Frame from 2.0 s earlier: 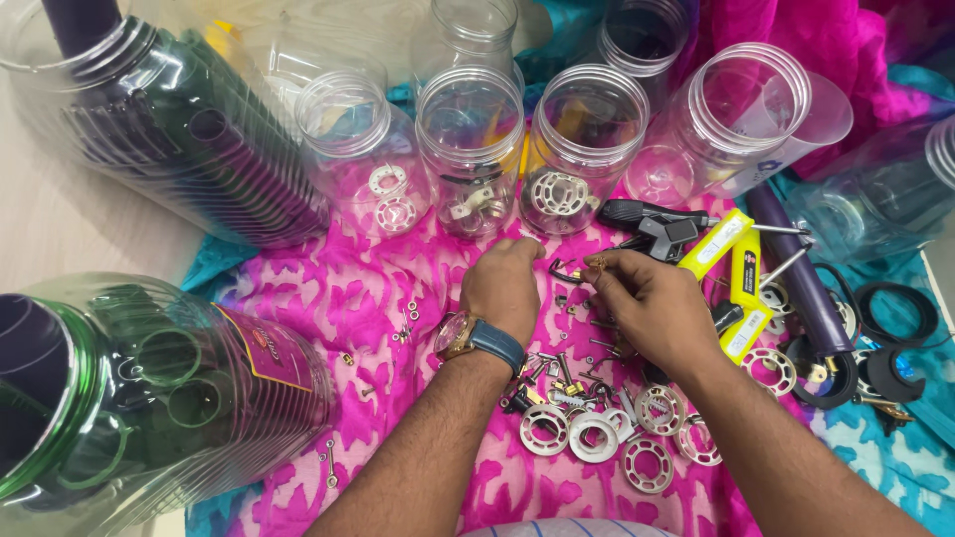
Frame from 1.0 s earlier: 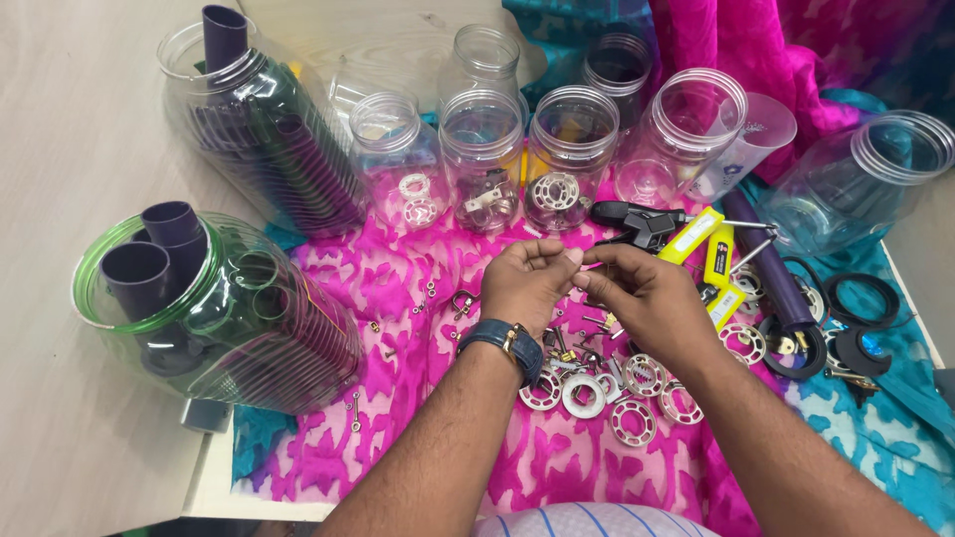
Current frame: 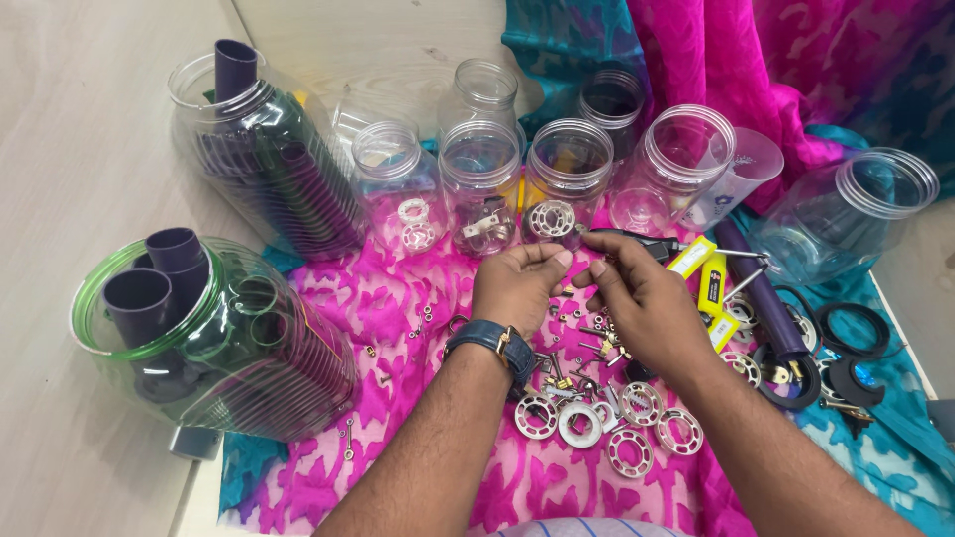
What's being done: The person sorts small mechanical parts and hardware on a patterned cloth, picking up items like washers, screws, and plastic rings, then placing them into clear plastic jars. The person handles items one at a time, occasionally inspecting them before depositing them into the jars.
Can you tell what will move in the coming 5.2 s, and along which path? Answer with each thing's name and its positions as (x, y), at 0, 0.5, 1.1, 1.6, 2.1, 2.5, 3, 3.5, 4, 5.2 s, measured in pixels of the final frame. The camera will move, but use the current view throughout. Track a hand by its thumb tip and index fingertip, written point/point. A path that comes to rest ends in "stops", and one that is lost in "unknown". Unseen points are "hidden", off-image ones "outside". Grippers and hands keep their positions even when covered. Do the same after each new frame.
left hand: (569, 256)/(566, 253) (579, 134)/(575, 120) (580, 151)/(570, 140) (578, 153)/(567, 137) (577, 154)/(567, 133) (579, 153)/(568, 135) (581, 159)/(571, 143) (566, 281)/(556, 262) (553, 347)/(548, 329) (549, 357)/(550, 340)
right hand: (594, 271)/(588, 243) (593, 160)/(602, 133) (591, 147)/(599, 127) (591, 147)/(600, 124) (590, 150)/(616, 117) (590, 150)/(620, 115) (594, 157)/(634, 107) (569, 325)/(583, 275) (556, 351)/(556, 326) (581, 323)/(582, 312)

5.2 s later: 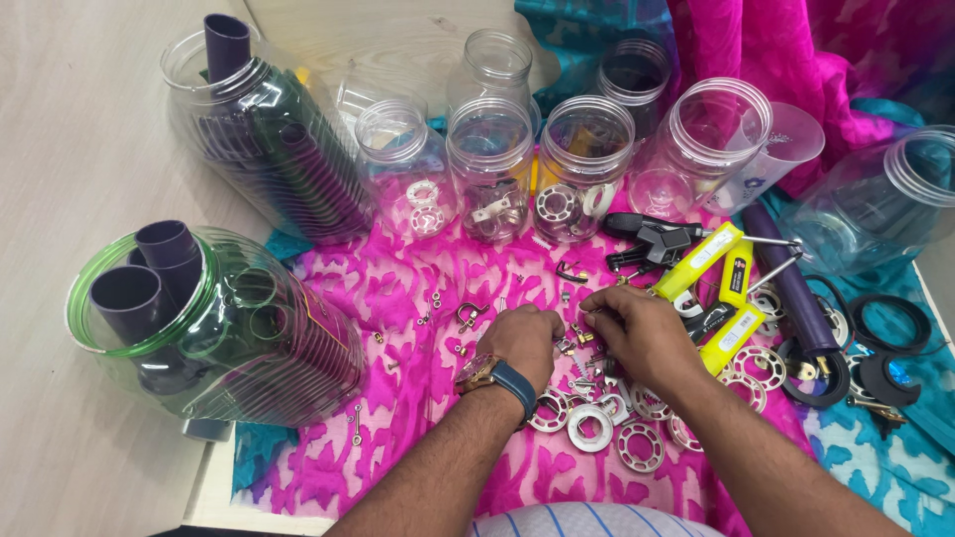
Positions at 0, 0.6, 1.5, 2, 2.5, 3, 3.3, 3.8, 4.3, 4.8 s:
left hand: (555, 352)/(557, 334) (560, 298)/(554, 298) (583, 120)/(581, 105) (584, 124)/(583, 109) (573, 155)/(566, 147) (567, 300)/(562, 263) (571, 298)/(568, 263) (570, 296)/(572, 272) (566, 291)/(558, 281) (559, 287)/(549, 281)
right hand: (589, 318)/(590, 306) (617, 294)/(611, 278) (622, 127)/(630, 116) (629, 128)/(642, 119) (620, 214)/(630, 209) (589, 284)/(582, 260) (591, 290)/(588, 275) (592, 289)/(596, 284) (590, 293)/(593, 284) (591, 298)/(592, 289)

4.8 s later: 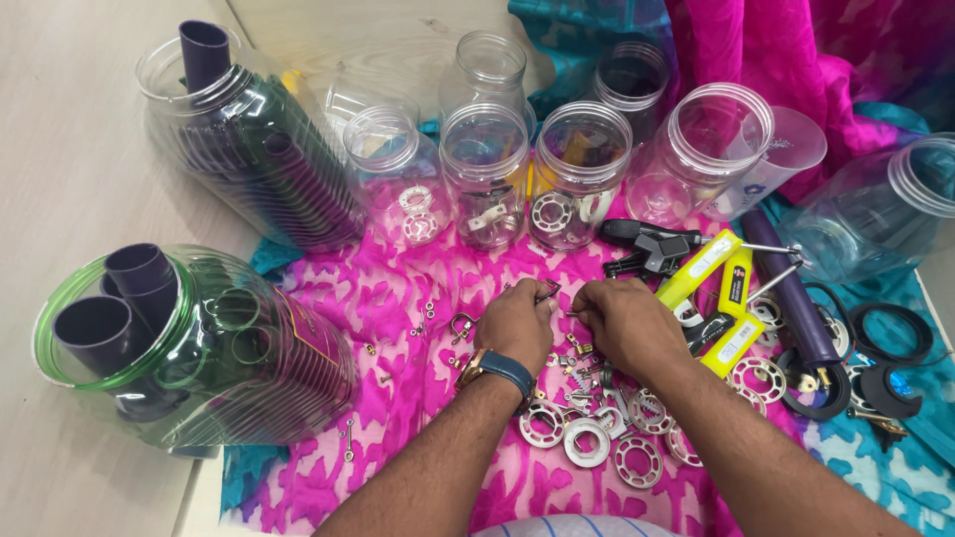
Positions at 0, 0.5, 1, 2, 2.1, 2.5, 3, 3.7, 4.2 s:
bent black metal clip: (549, 289) (554, 285) (572, 291) (580, 287) (581, 288) (568, 284) (556, 271) (572, 264) (586, 258)
thin silver screw: (571, 313) (579, 291) hidden hidden hidden (578, 298) (597, 290) (585, 287) (577, 284)
left hand: (551, 302)/(541, 295) (553, 292)/(547, 286) (563, 294)/(555, 289) (562, 288)/(559, 284) (561, 290)/(560, 285) (550, 287)/(554, 288) (536, 278)/(538, 280) (572, 280)/(570, 266) (562, 281)/(565, 295)
right hand: (584, 315)/(584, 305) (592, 296)/(590, 279) (576, 304)/(573, 281) (586, 301)/(593, 284) (584, 301)/(592, 283) (587, 291)/(591, 281) (607, 283)/(611, 280) (587, 293)/(583, 281) (593, 275)/(589, 259)

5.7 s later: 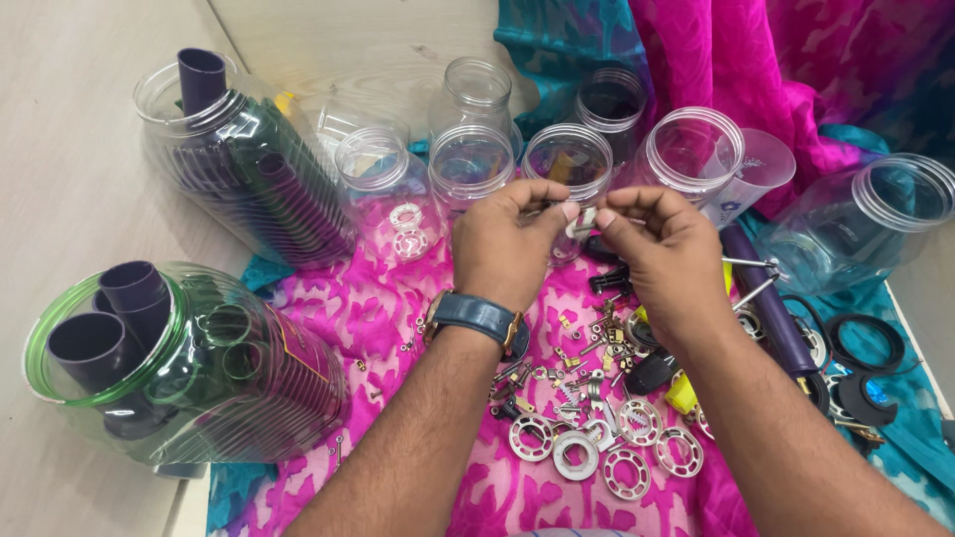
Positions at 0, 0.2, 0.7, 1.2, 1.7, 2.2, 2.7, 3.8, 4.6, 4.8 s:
thin silver screw: (585, 227) (595, 175) hidden hidden hidden hidden hidden hidden hidden hidden
left hand: (572, 211)/(560, 196) (572, 158)/(561, 146) (571, 156)/(565, 142) (579, 163)/(574, 149) (581, 168)/(577, 143) (580, 162)/(563, 129) (565, 294)/(540, 286) (546, 374)/(544, 368) (540, 361)/(542, 356) (540, 361)/(541, 356)
right hand: (606, 219)/(611, 205) (614, 168)/(628, 153) (594, 153)/(605, 139) (592, 156)/(604, 140) (593, 155)/(602, 143) (596, 159)/(606, 146) (606, 313)/(612, 301) (598, 422)/(602, 401) (565, 378)/(564, 362) (563, 377)/(567, 362)

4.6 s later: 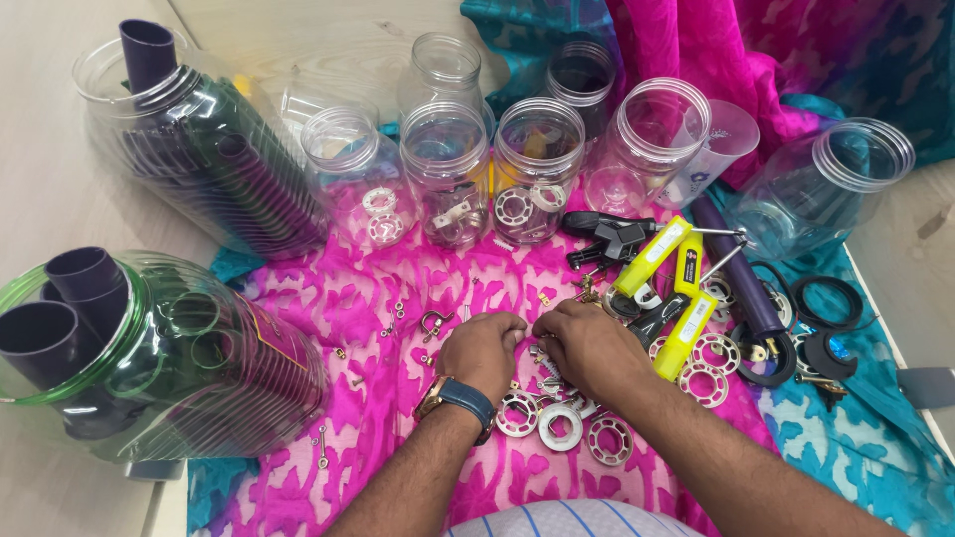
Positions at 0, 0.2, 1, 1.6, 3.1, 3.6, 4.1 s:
left hand: (519, 331)/(521, 326) (519, 332)/(520, 327) (522, 336)/(523, 329) (528, 327)/(527, 322) (535, 328)/(542, 313) (531, 324)/(540, 320) (499, 206)/(489, 212)
right hand: (544, 345)/(542, 331) (542, 344)/(546, 330) (545, 341)/(545, 334) (544, 338)/(546, 322) (553, 329)/(552, 310) (548, 324)/(546, 309) (567, 209)/(569, 190)

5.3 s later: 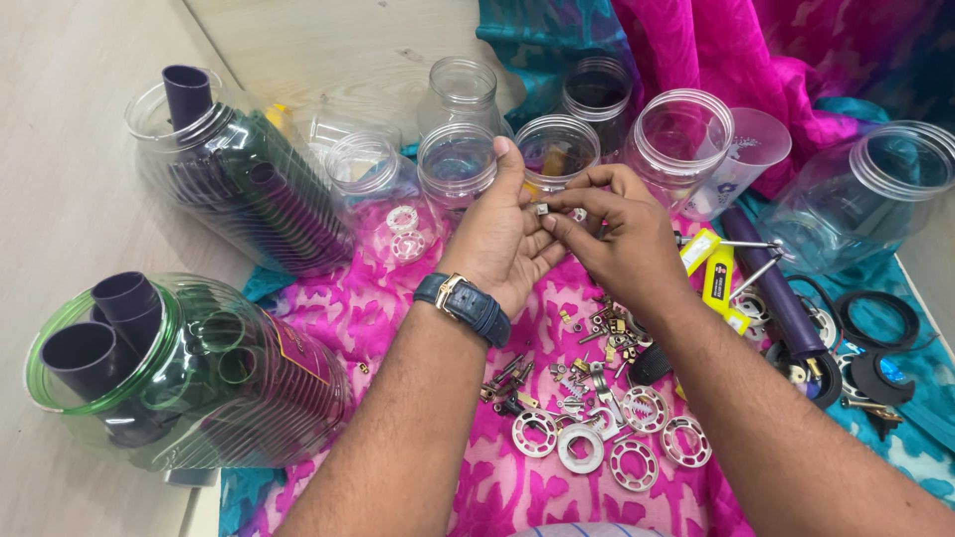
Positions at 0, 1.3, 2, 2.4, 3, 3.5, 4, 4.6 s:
short metal cylinder fitting: hidden hidden (538, 314) (558, 332) (559, 342) (565, 359) (589, 364) (595, 383)
small silver bolt: hidden hidden hidden hidden (482, 392) (470, 394) (465, 374) (498, 387)
left hand: (498, 137)/(559, 176) (512, 317)/(517, 304) (516, 297)/(512, 297) (497, 367)/(479, 345) (506, 411)/(477, 371) (480, 393)/(468, 385) (469, 382)/(464, 359) (504, 401)/(504, 371)
right hand: (552, 222)/(554, 197) (560, 320)/(559, 312) (538, 335)/(536, 303) (549, 354)/(561, 333) (556, 372)/(565, 336) (559, 392)/(576, 354) (585, 388)/(591, 345) (591, 397)/(596, 367)

